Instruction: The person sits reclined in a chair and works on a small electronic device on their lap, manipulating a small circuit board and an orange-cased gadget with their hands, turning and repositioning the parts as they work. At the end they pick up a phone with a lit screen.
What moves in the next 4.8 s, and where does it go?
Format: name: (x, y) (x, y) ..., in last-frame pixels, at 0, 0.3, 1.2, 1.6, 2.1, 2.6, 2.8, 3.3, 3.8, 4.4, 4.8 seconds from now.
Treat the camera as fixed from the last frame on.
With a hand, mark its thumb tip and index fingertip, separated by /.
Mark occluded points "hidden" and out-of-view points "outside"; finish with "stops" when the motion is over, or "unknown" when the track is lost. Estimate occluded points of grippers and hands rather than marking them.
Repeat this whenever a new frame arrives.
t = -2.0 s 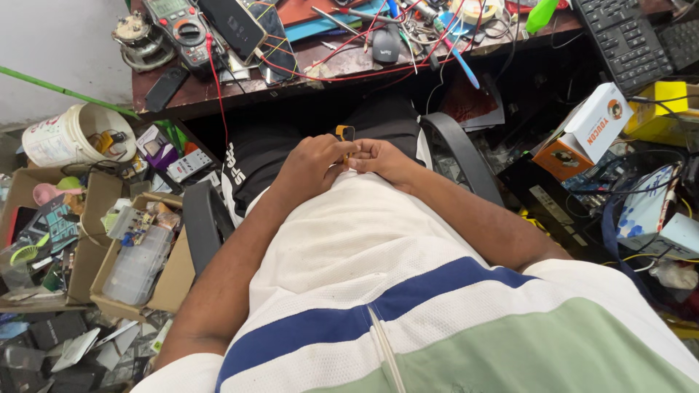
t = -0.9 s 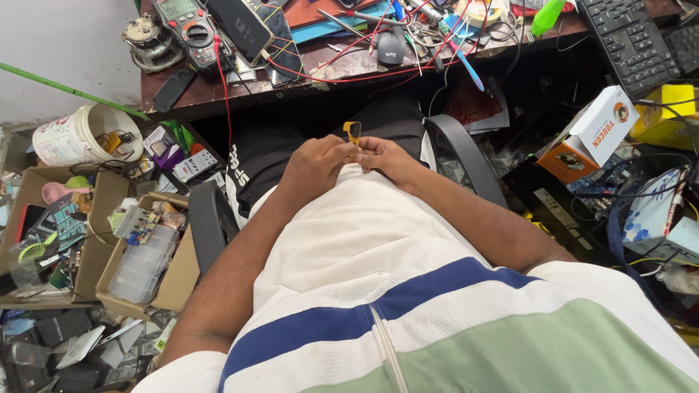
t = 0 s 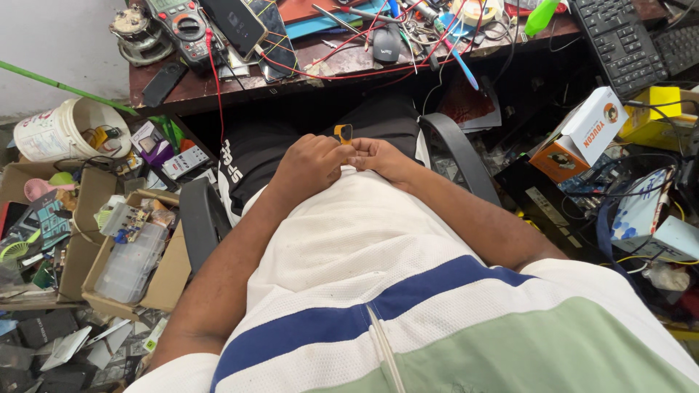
small green and orange circuit board: (344, 138) (340, 147) hidden hidden (342, 119) (302, 172) (305, 174) (295, 166) (293, 149) stops
left hand: (337, 163)/(342, 156) (332, 175)/(339, 168) (295, 142)/(301, 141) (294, 123)/(301, 119) (299, 154)/(292, 133) (292, 170)/(294, 155) (293, 175)/(294, 161) (279, 156)/(280, 145) (280, 140)/(284, 145) (276, 144)/(281, 160) (280, 143)/(285, 154)
right hand: (348, 161)/(339, 152) (338, 175)/(329, 162) unknown

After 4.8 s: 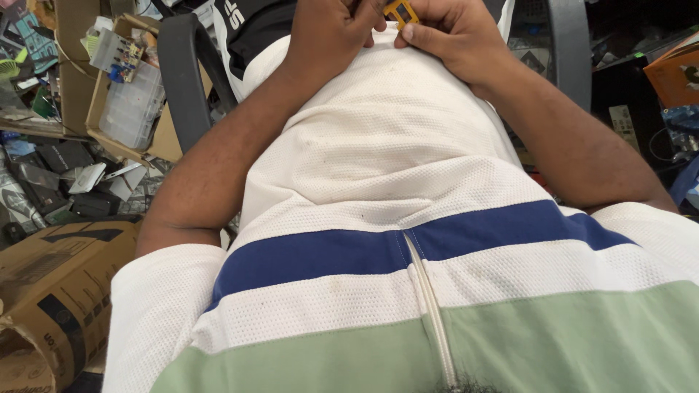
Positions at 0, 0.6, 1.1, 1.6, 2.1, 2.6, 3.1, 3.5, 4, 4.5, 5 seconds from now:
small green and orange circuit board: (398, 10) outside outside outside outside outside (397, 15) (392, 14) (406, 0) stops
left hand: outside/(381, 13) outside (393, 14)/outside (403, 9)/outside outside (408, 25)/outside (401, 66)/outside (399, 69)/outside (401, 53)/outside (403, 40)/(380, 1) (406, 42)/(380, 4)
right hand: (405, 31)/(391, 25) (419, 11)/outside (426, 7)/outside (432, 1)/outside (424, 18)/outside (434, 1)/outside (415, 40)/outside (406, 42)/outside (423, 23)/(419, 7) (422, 23)/(418, 11) (422, 24)/(418, 13)

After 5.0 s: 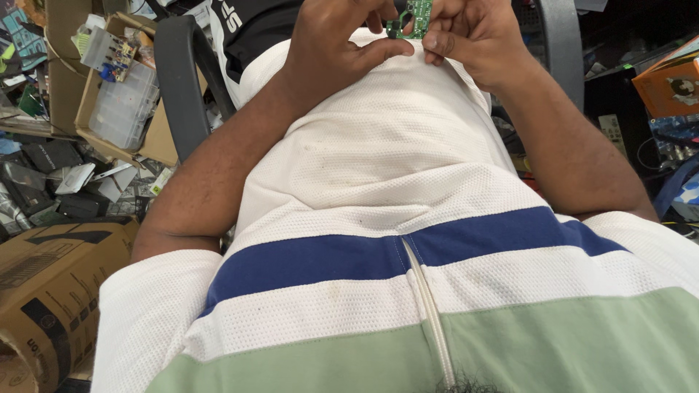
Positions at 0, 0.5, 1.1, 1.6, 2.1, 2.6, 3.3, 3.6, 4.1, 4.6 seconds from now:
small green and orange circuit board: (415, 15) (421, 8) (418, 12) (416, 14) (415, 19) (405, 18) (436, 61) (438, 58) (422, 43) (424, 36)
left hand: (413, 53)/(388, 16) (408, 29)/(394, 11) (398, 21)/(389, 19) (397, 19)/(394, 17) (399, 25)/(389, 22) (397, 25)/(398, 13) (404, 55)/(416, 37) (398, 59)/(415, 35) (403, 77)/(407, 25) (399, 72)/(411, 20)
right hand: (427, 36)/(424, 24) (438, 20)/(441, 15) (432, 24)/(434, 17) (426, 29)/(430, 25) (422, 32)/(425, 30) (419, 44)/(423, 31) (417, 69)/(469, 42) (420, 63)/(448, 41) (441, 35)/(441, 28) (428, 59)/(444, 18)

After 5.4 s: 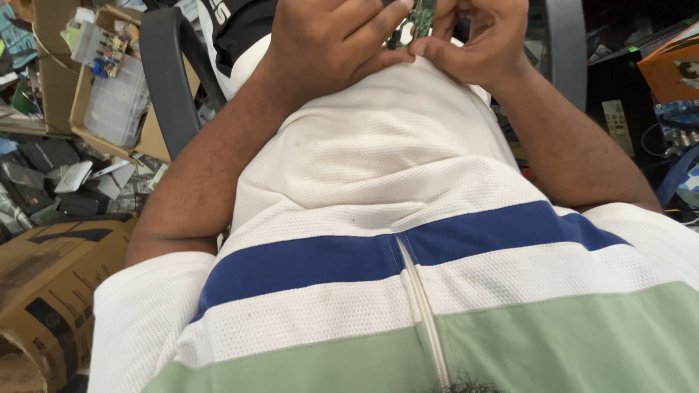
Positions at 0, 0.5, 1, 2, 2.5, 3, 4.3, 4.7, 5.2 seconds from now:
small green and orange circuit board: (417, 21) outside outside outside (418, 16) outside outside outside outside
left hand: (395, 62)/(397, 9) (412, 48)/(402, 6) (409, 42)/(395, 4) (420, 36)/outside (394, 25)/(401, 5) outside outside (415, 15)/outside outside
right hand: (419, 44)/(432, 16) outside unknown

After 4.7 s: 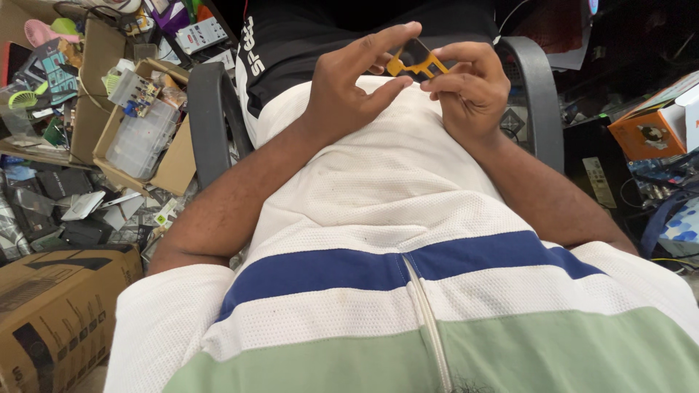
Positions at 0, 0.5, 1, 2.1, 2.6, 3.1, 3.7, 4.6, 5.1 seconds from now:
small green and orange circuit board: (416, 62) (412, 53) (414, 53) (407, 53) (403, 52) (407, 57) (409, 55) (410, 62) (417, 68)
left hand: (410, 80)/(409, 26) (398, 59)/(399, 15) (401, 58)/(402, 21) (395, 56)/(399, 16) (392, 53)/(396, 16) (395, 60)/(401, 22) (398, 62)/(401, 20) (394, 72)/(385, 78) (395, 83)/(389, 91)
right hand: (436, 74)/(428, 87) (416, 83)/(430, 48) (426, 81)/(432, 46) (417, 75)/(412, 38) (415, 74)/(410, 40) (413, 79)/(409, 46) (417, 76)/(414, 48) (419, 76)/(427, 32) (433, 69)/(431, 30)

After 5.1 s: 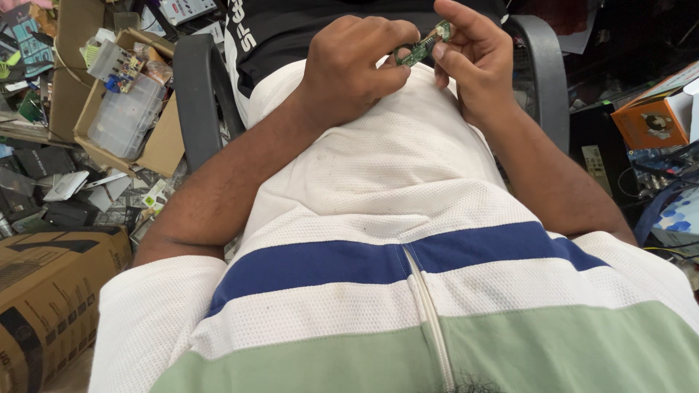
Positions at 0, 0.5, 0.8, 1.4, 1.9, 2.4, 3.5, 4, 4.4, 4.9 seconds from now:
left hand: (399, 64)/(392, 72) (398, 60)/(390, 68) (398, 63)/(388, 71) (403, 63)/(398, 57) (397, 59)/(406, 54) (402, 63)/(412, 60) (399, 61)/(393, 64) (401, 60)/(415, 46) stops
right hand: (438, 49)/(438, 5) (437, 53)/(442, 20) (431, 60)/(441, 20) (437, 50)/(435, 11) (437, 54)/(436, 13) (456, 54)/(437, 17) (444, 61)/(436, 20) stops

